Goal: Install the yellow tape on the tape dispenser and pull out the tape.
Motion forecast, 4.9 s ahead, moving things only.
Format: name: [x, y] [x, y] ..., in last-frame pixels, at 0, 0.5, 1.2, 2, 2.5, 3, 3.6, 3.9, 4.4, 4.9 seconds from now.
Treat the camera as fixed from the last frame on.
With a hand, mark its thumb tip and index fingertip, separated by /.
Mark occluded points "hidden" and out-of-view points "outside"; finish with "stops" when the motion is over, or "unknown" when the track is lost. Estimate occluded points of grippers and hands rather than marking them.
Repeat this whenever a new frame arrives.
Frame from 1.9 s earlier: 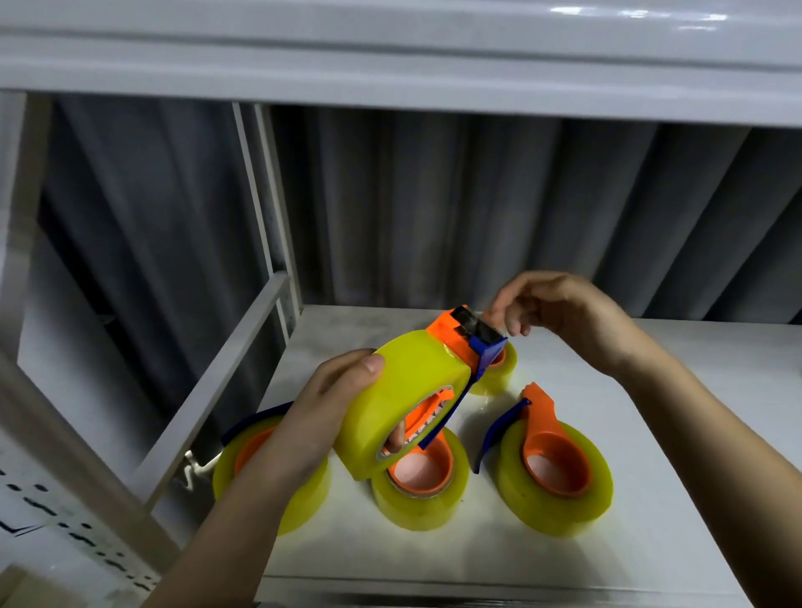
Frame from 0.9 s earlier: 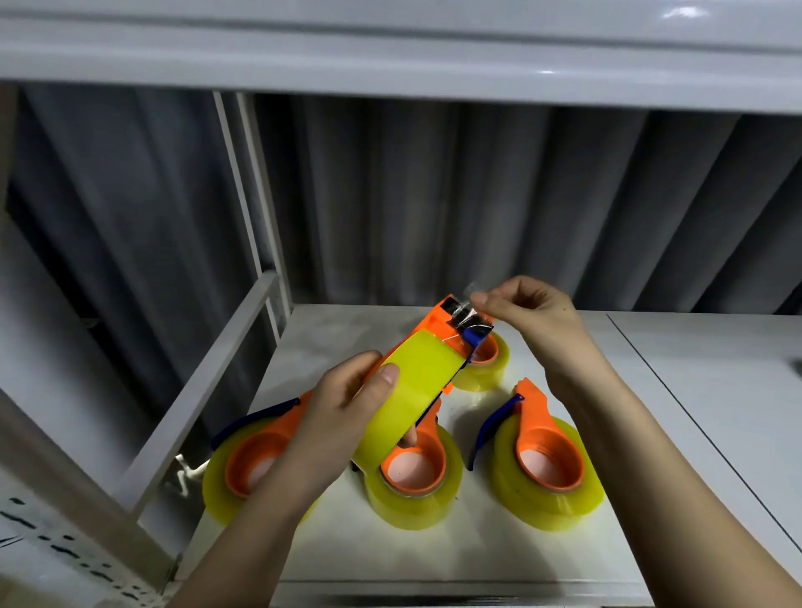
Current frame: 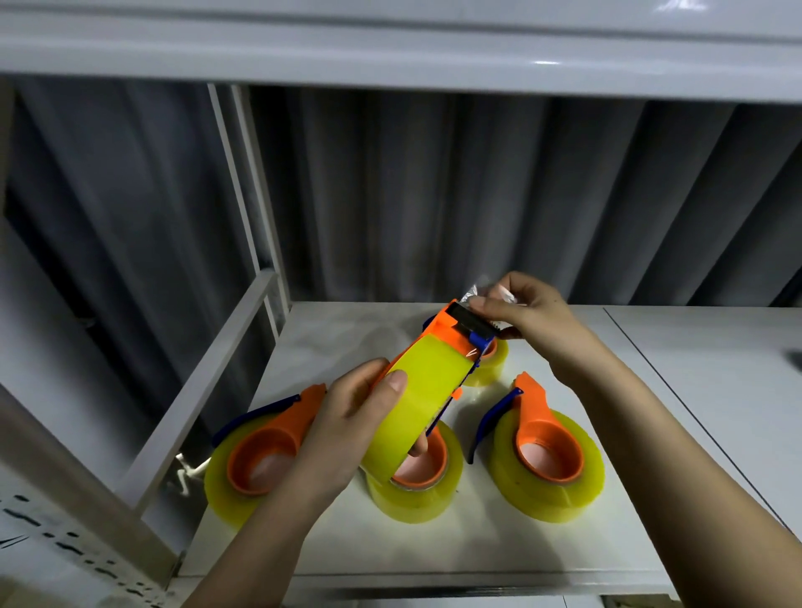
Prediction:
orange tape dispenser with yellow tape roll: [426, 386] [478, 400] [575, 420] [709, 453] [699, 457] [706, 460] [692, 453] [687, 453] [687, 453] [694, 456]
left hand: [403, 381]/[404, 398] [460, 403]/[470, 409] [581, 404]/[585, 417] [736, 429]/[748, 450] [720, 459]/[693, 452] [700, 391]/[650, 388] [689, 322]/[690, 324] [672, 316]/[679, 320] [675, 313]/[683, 319] [684, 304]/[686, 323]
right hand: [469, 300]/[489, 307] [510, 301]/[533, 306] [602, 321]/[638, 330] [704, 348]/[740, 354] [704, 348]/[732, 351] [697, 346]/[724, 348] [692, 338]/[712, 343] [702, 338]/[700, 328] [710, 316]/[711, 322] [700, 328]/[711, 344]

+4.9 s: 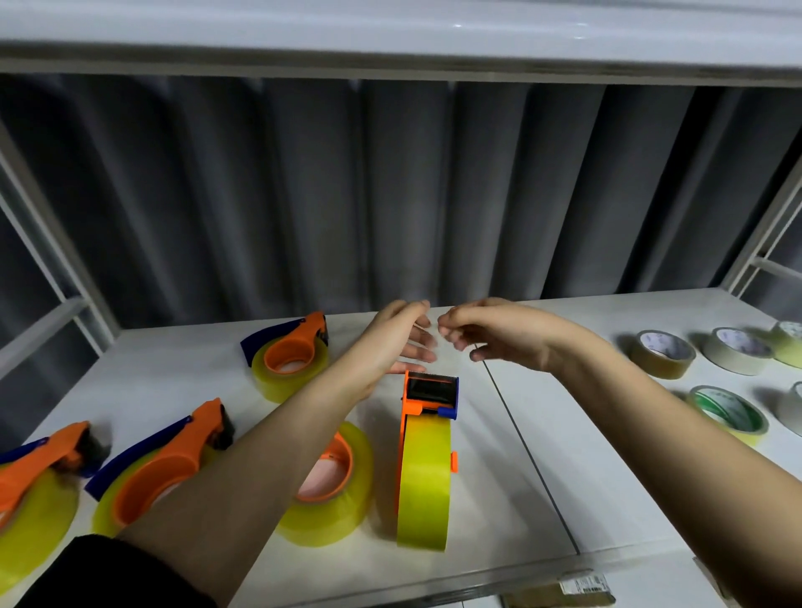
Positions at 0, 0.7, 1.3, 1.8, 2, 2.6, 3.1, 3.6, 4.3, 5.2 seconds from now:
left hand: [426, 299]/[430, 318] [433, 326]/[427, 335] [434, 329]/[442, 338] [432, 326]/[431, 333] [431, 318]/[429, 328] [418, 322]/[418, 330] [422, 325]/[420, 336] [427, 305]/[425, 319] [424, 322]/[422, 333] [427, 342]/[426, 330]
right hand: [437, 322]/[441, 338] [436, 312]/[441, 330] [440, 335]/[449, 330] [440, 333]/[438, 335] [438, 333]/[438, 326] [438, 333]/[441, 319] [435, 326]/[435, 327] [445, 327]/[450, 319] [438, 330]/[436, 318] [440, 340]/[443, 328]

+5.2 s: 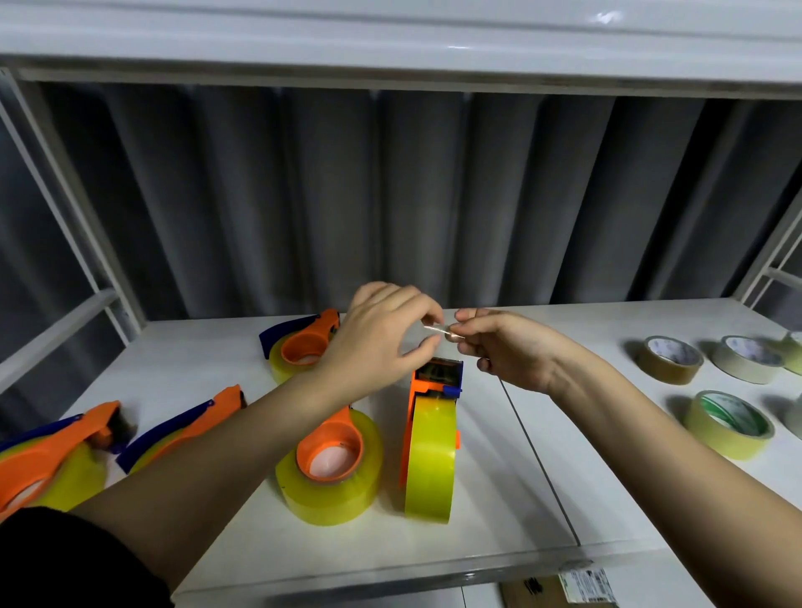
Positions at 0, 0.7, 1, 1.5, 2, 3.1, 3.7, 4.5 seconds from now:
left hand: [437, 332]/[436, 322] [437, 314]/[444, 312] [430, 332]/[437, 323] [426, 340]/[434, 337] [428, 342]/[433, 352] [416, 343]/[425, 357] [434, 353]/[429, 361] [427, 360]/[423, 363]
right hand: [449, 332]/[452, 321] [449, 329]/[448, 320] [450, 329]/[444, 322] [449, 336]/[457, 322] [436, 341]/[442, 346] [444, 355]/[450, 363] [441, 362]/[448, 370] [439, 357]/[444, 371]

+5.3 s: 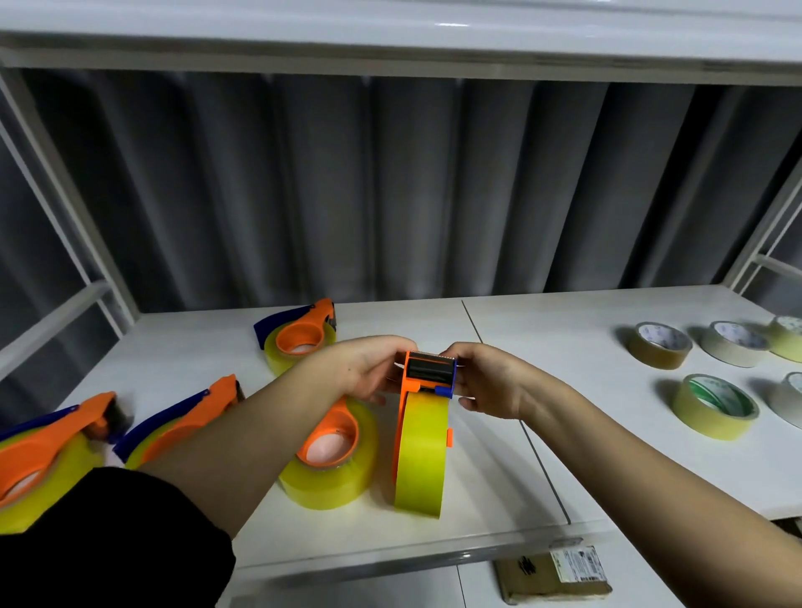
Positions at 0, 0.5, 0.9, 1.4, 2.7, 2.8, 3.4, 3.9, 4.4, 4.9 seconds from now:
orange tape dispenser with yellow tape roll: [424, 434] [427, 428] [428, 417] [428, 400] [204, 346] [162, 332] [137, 300] [116, 277] [150, 330] [160, 343]
left hand: [418, 359]/[415, 370] [403, 344]/[412, 356] [452, 418]/[438, 416] [430, 369]/[436, 377] [188, 296]/[234, 315] [168, 292]/[196, 313] [133, 318]/[138, 294] [143, 303]/[144, 280] [165, 354]/[169, 330] [171, 366]/[179, 338]
right hand: [441, 362]/[448, 366] [437, 357]/[429, 350] [452, 343]/[437, 350] [461, 335]/[440, 334] [274, 261]/[294, 250] [229, 267]/[234, 280] [160, 277]/[148, 293] [149, 255]/[168, 280] [186, 325]/[193, 322] [196, 340]/[205, 330]

